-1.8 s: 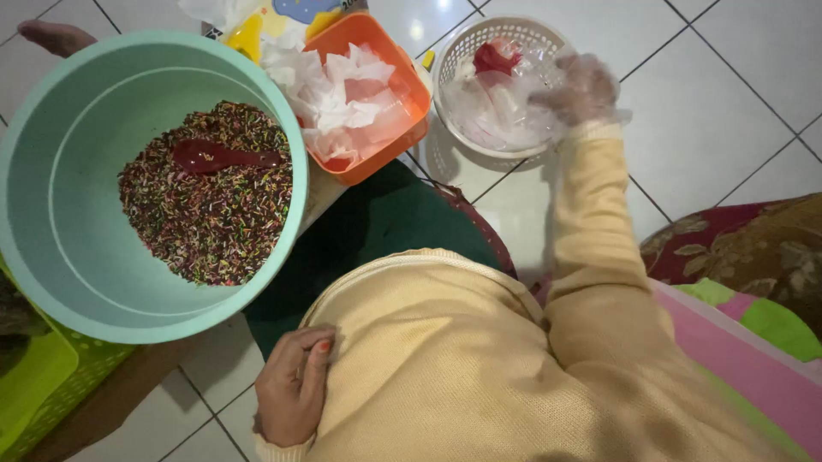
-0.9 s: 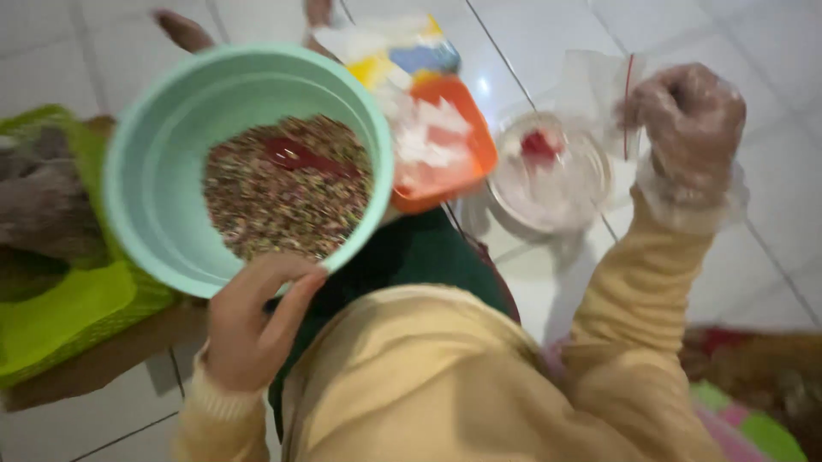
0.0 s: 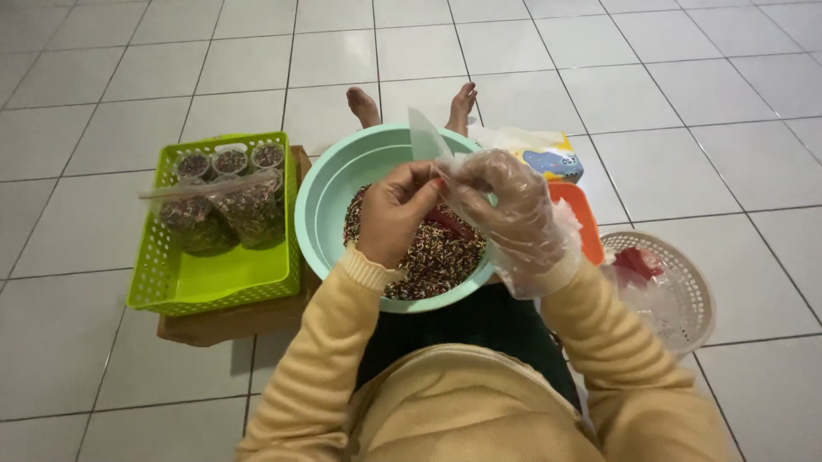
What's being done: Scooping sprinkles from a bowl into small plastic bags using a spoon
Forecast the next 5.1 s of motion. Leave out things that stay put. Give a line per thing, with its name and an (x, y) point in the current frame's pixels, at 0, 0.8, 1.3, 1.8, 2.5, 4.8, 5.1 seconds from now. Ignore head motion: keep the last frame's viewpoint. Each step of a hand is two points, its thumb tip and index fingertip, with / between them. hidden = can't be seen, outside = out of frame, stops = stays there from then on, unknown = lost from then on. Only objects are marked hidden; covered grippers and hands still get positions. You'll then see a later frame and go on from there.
clear plastic zip bag: (430, 144) (442, 212) (432, 197) (436, 184) (421, 200) (364, 183) (365, 181)
dark red plastic spoon: (447, 222) hidden hidden hidden hidden (424, 202) (429, 202)
left hand: (440, 184)/(446, 171) (404, 211)/(399, 191) (384, 206)/(378, 218) (391, 237)/(377, 237) (433, 264)/(375, 172) (383, 190)/(343, 152) (385, 188)/(344, 148)
right hand: (443, 162)/(444, 163) (508, 199)/(513, 184) (512, 195)/(507, 184) (491, 199)/(493, 207) (461, 213)/(456, 212) (493, 200)/(463, 203) (437, 192)/(464, 209)

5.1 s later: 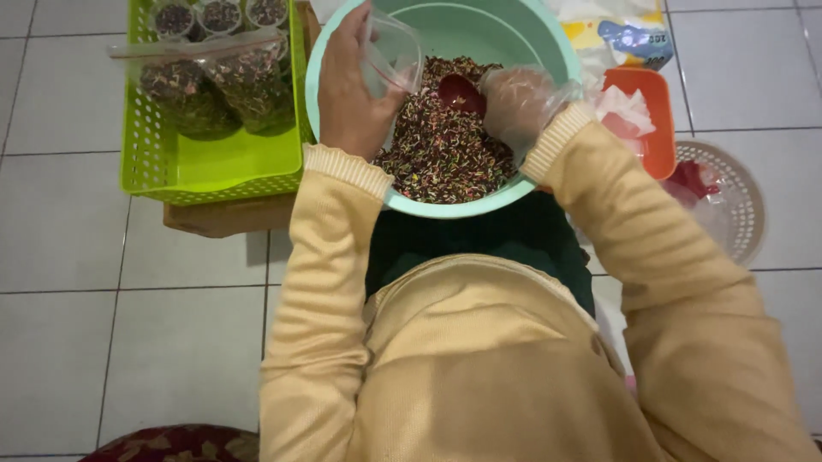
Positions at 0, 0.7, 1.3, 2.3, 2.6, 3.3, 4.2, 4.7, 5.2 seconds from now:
clear plastic zip bag: (392, 59) (410, 62) (412, 70) (413, 81) (415, 84) (415, 89) stops
dark red plastic spoon: (465, 95) (466, 75) (473, 71) (487, 105) (476, 90) (479, 100) (469, 72) (487, 115) (451, 67)
left hand: (415, 71)/(367, 7) (415, 89)/(387, 17) (407, 99)/(391, 28) (415, 108)/(398, 51) (419, 112)/(398, 55) (413, 116)/(397, 59) (418, 119)/(398, 65) stops
right hand: (474, 82)/(505, 108) (499, 74)/(487, 74) (510, 76)/(489, 71) (514, 95)/(505, 95) (514, 78)/(501, 84) (516, 77)/(505, 88) (508, 65)/(501, 66) (537, 94)/(510, 98) (491, 52)/(474, 65)

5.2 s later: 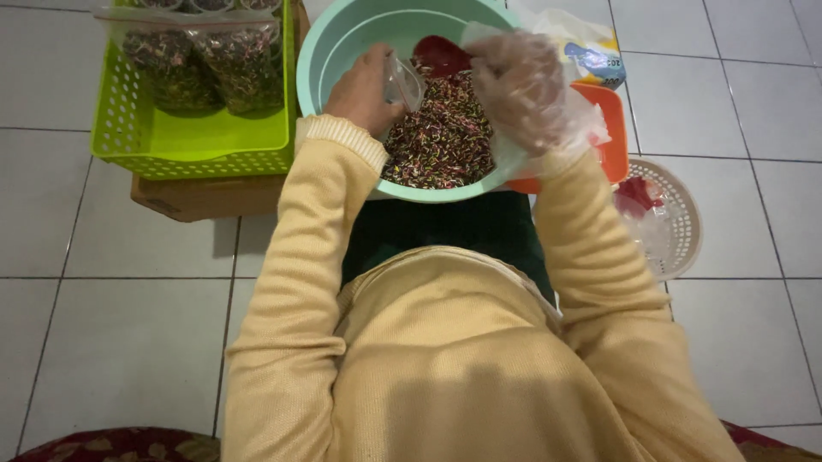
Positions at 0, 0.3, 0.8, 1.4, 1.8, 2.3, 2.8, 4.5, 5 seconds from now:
dark red plastic spoon: (444, 55) (450, 48) (448, 76) (445, 74) (449, 85) (443, 50) (457, 96) (459, 66) (461, 75)
right hand: (481, 44)/(465, 54) (476, 44)/(472, 44) (469, 70)/(467, 63) (472, 64)/(464, 62) (477, 80)/(470, 75) (476, 55)/(478, 63) (478, 79)/(476, 88) (491, 44)/(491, 56) (496, 58)/(481, 69)

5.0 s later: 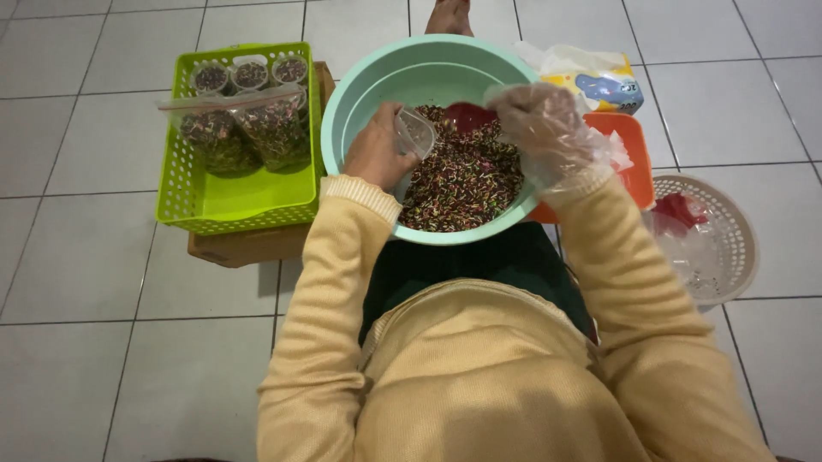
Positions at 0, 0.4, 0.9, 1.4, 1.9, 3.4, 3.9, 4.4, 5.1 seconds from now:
dark red plastic spoon: (471, 117) (455, 96) (467, 135) (452, 96) (471, 138) (458, 109) (471, 133) (461, 109) (449, 102)
right hand: (503, 98)/(490, 109) (502, 104)/(480, 100) (488, 110)/(480, 119) (489, 97)/(480, 96) (508, 119)/(493, 124) (489, 94)/(478, 97) (497, 97)/(490, 108) (489, 115)/(483, 123) (489, 107)/(474, 102)

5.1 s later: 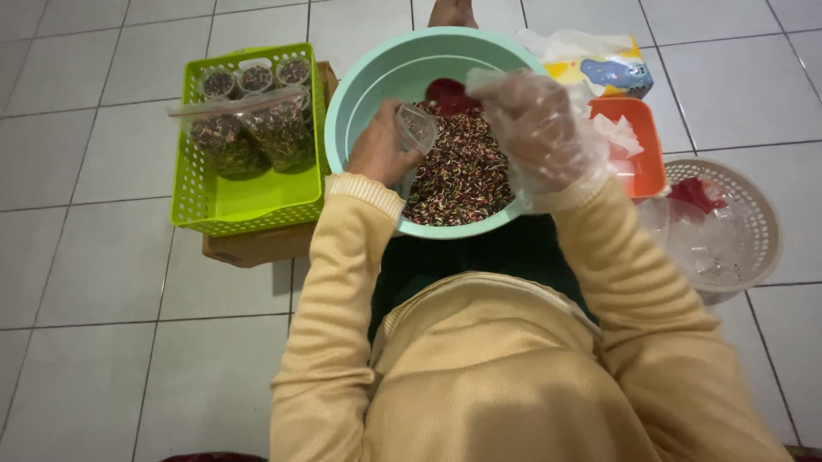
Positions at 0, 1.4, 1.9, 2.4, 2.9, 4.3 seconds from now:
clear plastic zip bag: (415, 132) (392, 115) (384, 115) (386, 114) (382, 109) (393, 116)
dark red plastic spoon: (451, 96) (440, 85) (426, 99) (441, 98) (458, 98) (492, 112)
left hand: (423, 159)/(405, 109) (410, 128)/(377, 80) (410, 118)/(365, 77) (410, 113)/(367, 73) (408, 113)/(361, 70) (419, 123)/(380, 76)
right hand: (492, 100)/(476, 95) (486, 71)/(471, 72) (447, 86)/(443, 91) (433, 111)/(419, 119) (488, 75)/(471, 79) (502, 80)/(505, 89)

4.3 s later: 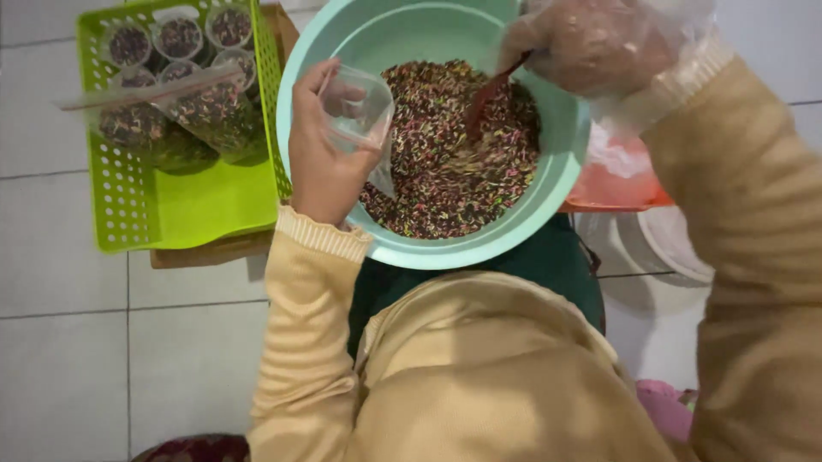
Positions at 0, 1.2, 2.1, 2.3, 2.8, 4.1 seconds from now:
clear plastic zip bag: (358, 115) (411, 118) (408, 109) (411, 108) (412, 112) (421, 98)
dark red plastic spoon: (488, 98) (471, 79) (487, 80) (441, 98) (504, 108) (494, 84)
left hand: (393, 123)/(337, 61) (433, 144)/(408, 83) (417, 139)/(387, 76) (421, 134)/(394, 81) (422, 145)/(404, 99) (442, 131)/(400, 72)
right hand: (502, 54)/(506, 66) (525, 71)/(519, 82) (533, 74)/(515, 81) (501, 90)/(475, 99) (547, 95)/(539, 99) (519, 76)/(514, 70)

